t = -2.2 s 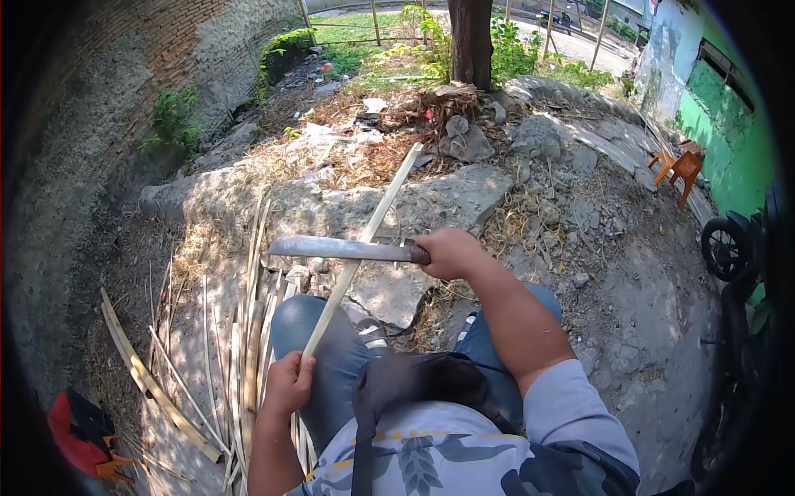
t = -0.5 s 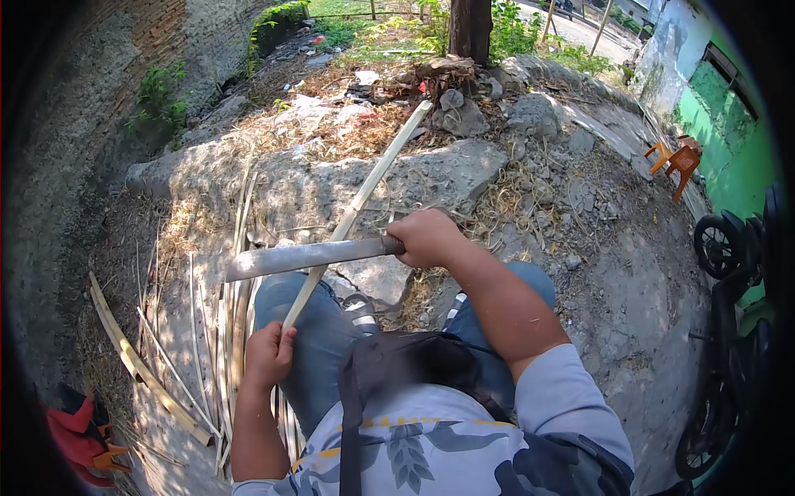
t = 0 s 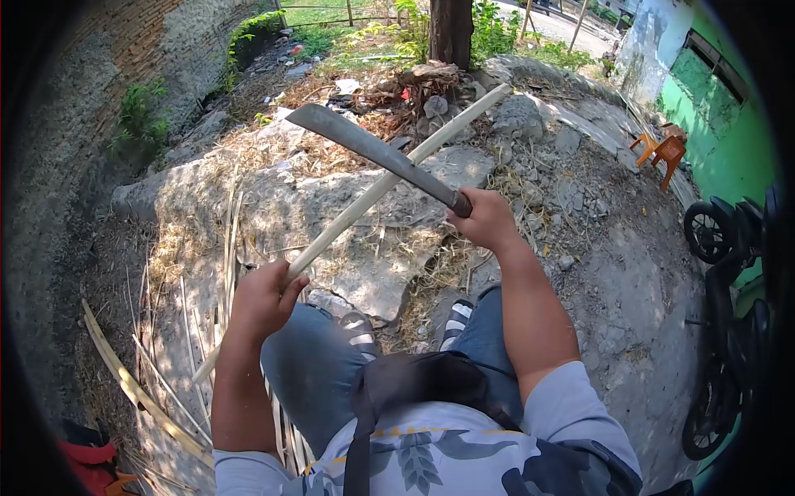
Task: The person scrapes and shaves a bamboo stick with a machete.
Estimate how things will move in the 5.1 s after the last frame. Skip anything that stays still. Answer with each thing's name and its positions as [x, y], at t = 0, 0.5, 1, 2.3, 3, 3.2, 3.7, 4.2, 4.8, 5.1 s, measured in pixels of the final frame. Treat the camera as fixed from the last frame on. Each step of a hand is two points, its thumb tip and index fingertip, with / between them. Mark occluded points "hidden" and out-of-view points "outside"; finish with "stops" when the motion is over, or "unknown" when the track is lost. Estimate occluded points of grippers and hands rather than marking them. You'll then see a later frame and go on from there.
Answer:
machete with dark handle: [380, 154] [404, 171] [356, 224] [364, 213] [351, 262] [356, 229] [357, 251] [353, 273] [350, 272] [378, 203]
pale bamboo stick: [348, 217] [395, 204] [366, 247] [344, 229] [364, 251] [366, 253] [368, 265] [367, 259] [360, 259] [362, 254]
left hand: [303, 276]/[286, 283] [300, 281]/[301, 270] [305, 333]/[293, 349] [299, 322]/[289, 338] [307, 333]/[296, 347] [304, 365]/[294, 377] [306, 363]/[299, 375] stops
right hand: [450, 215]/[456, 206] [466, 230]/[478, 226] [452, 244]/[454, 237] [449, 245]/[449, 236] [444, 269]/[440, 256] [448, 253]/[446, 241] [449, 261]/[445, 252] [442, 269]/[439, 260] [439, 273]/[435, 263] [452, 245]/[452, 236]

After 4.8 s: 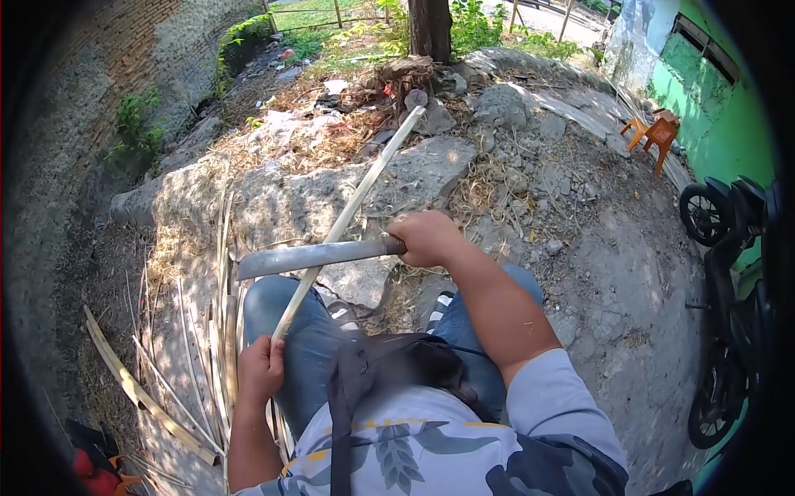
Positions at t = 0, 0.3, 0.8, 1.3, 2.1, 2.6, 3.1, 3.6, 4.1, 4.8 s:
machete with dark handle: [320, 254] [346, 188] [331, 219] [321, 254] [318, 269] [320, 243] [340, 195] [353, 177] [344, 181] [355, 163]
right hand: [407, 252]/[402, 243] [420, 225]/[420, 216] [417, 231]/[414, 223] [407, 253]/[401, 244] [403, 258]/[398, 249] [403, 249]/[402, 238] [417, 229]/[417, 219] [429, 215]/[431, 207] [417, 226]/[417, 217] [423, 214]/[424, 206]

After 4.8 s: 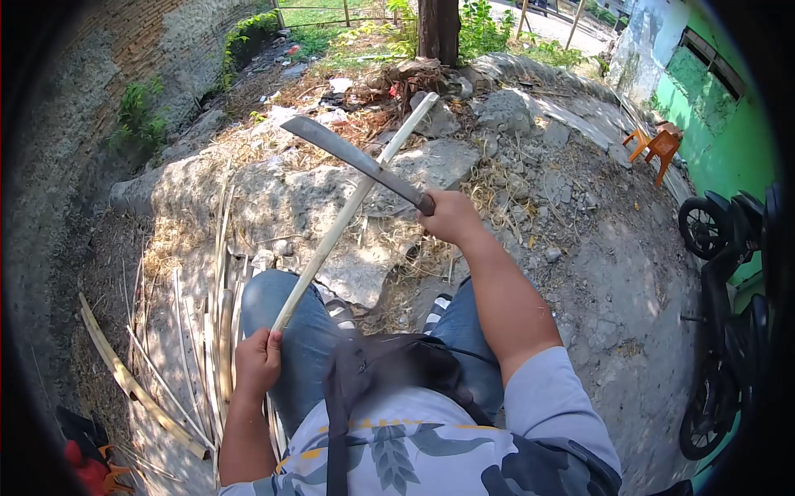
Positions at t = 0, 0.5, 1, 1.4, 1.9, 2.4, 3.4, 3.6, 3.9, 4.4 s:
machete with dark handle: [360, 161] [321, 240] [317, 277] [354, 178] [371, 156] [323, 262] [382, 155] [331, 237] [395, 138] [402, 149]
pale bamboo stick: [335, 229] [334, 232] [339, 243] [338, 233] [338, 237] [342, 247] [337, 236] [335, 242] [337, 235] [340, 237]
right hand: [426, 216]/[427, 208] [410, 241]/[406, 233] [405, 260]/[399, 250] [424, 224]/[427, 214] [428, 214]/[430, 207] [406, 254]/[405, 244] [442, 211]/[441, 203] [417, 245]/[414, 237] [447, 207]/[449, 201] [451, 198]/[469, 196]

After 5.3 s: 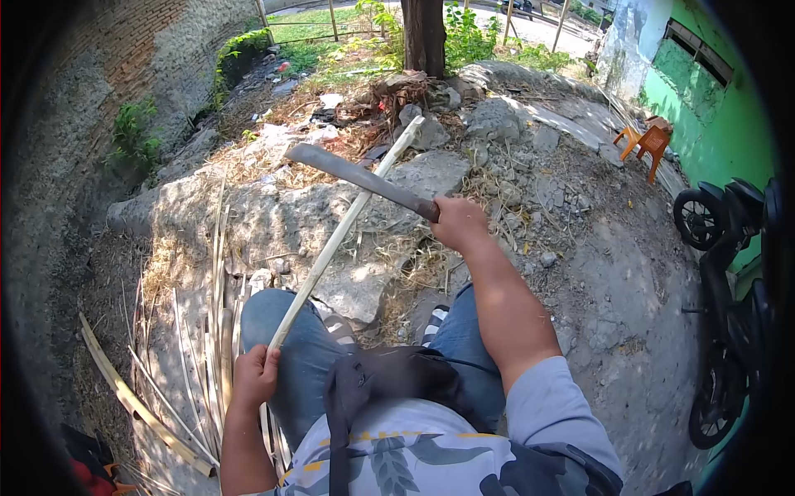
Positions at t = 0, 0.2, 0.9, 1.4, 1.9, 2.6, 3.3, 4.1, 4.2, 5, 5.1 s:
machete with dark handle: [364, 179] [329, 245] [324, 266] [423, 134] [463, 164] [396, 138] [302, 188] [373, 155] [363, 153] [311, 181] [276, 273]
pale bamboo stick: [328, 250] [331, 251] [329, 248] [313, 227] [303, 235] [161, 227] [163, 223] [271, 314] [261, 324] [290, 289] [291, 264]
left hand: [278, 350]/[271, 364] [276, 352]/[267, 367] [273, 352]/[268, 366] [268, 347]/[269, 363] [261, 348]/[269, 359] [199, 248]/[204, 232] [215, 238]/[219, 228] [214, 365]/[177, 331] [216, 374]/[190, 345] [257, 374]/[264, 389] [264, 355]/[271, 368]
right hand: [434, 225]/[437, 216] [415, 238]/[416, 229] [410, 244]/[407, 238] [450, 202]/[459, 201] [439, 191]/[447, 203] [385, 222]/[388, 222] [359, 279]/[356, 269] [402, 252]/[395, 250] [401, 255]/[394, 253] [386, 245]/[397, 236] [373, 278]/[371, 266]

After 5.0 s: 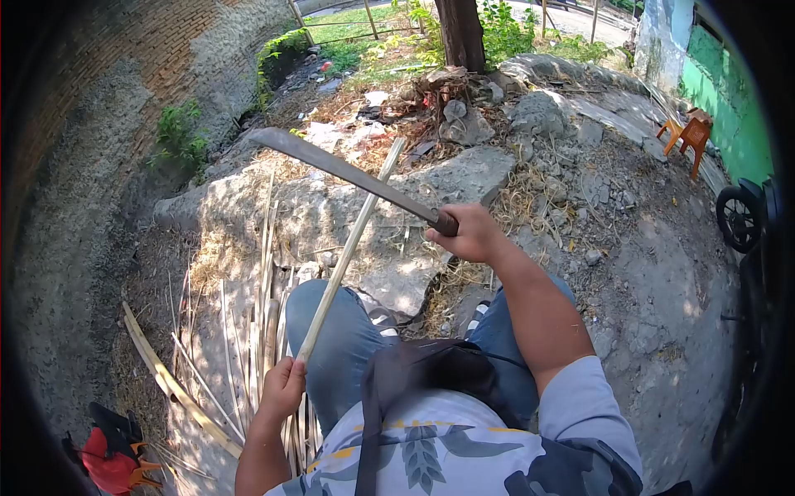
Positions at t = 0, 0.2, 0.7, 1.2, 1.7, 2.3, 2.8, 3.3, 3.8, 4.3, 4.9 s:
machete with dark handle: [355, 176] [322, 263] [336, 264] [344, 251] [355, 232] [362, 227] [362, 216] [344, 266] [360, 223] [366, 210] [361, 217]
pale bamboo stick: [335, 279] [336, 255] [343, 259] [351, 258] [367, 249] stops
left hand: [298, 360]/[303, 374] [306, 342]/[312, 354] [322, 329]/[321, 341] [327, 329]/[323, 341] [342, 316]/[338, 324] [341, 317]/[337, 327] [342, 316]/[338, 325] [340, 316]/[336, 324] [340, 318]/[337, 324] stops
right hand: [429, 238]/[440, 230] [416, 270]/[415, 258] [423, 265]/[420, 257] [432, 256]/[430, 249] [438, 245]/[438, 235] [443, 241]/[441, 232] [445, 238]/[443, 230] [426, 267]/[424, 257] [445, 248]/[442, 240] [444, 237]/[444, 227] [443, 239]/[441, 231]

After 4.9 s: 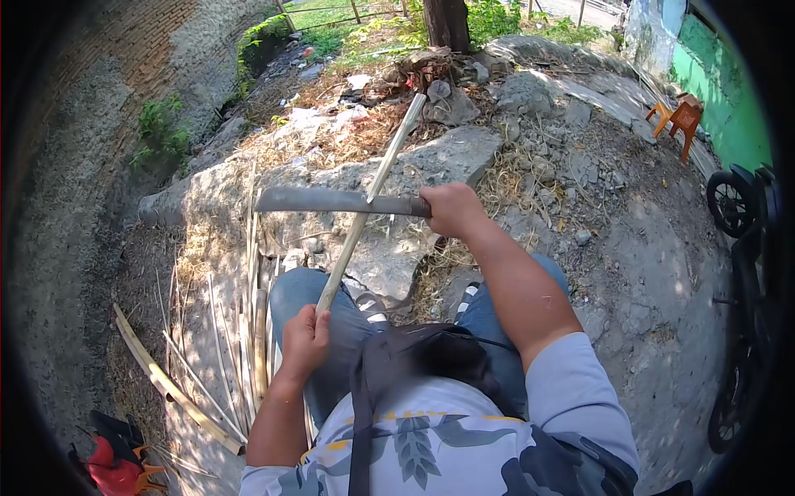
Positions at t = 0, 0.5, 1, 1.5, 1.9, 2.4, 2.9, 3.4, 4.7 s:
machete with dark handle: [343, 201] [328, 267] [350, 179] [349, 176] [355, 184] [344, 207] [336, 263] [340, 230] [367, 182]
right hand: [429, 221]/[426, 212] [413, 250]/[407, 242] [433, 213]/[433, 203] [437, 205]/[438, 196] [427, 217]/[434, 205] [430, 224]/[428, 212] [420, 245]/[412, 237] [429, 238]/[421, 229] [441, 221]/[433, 213]

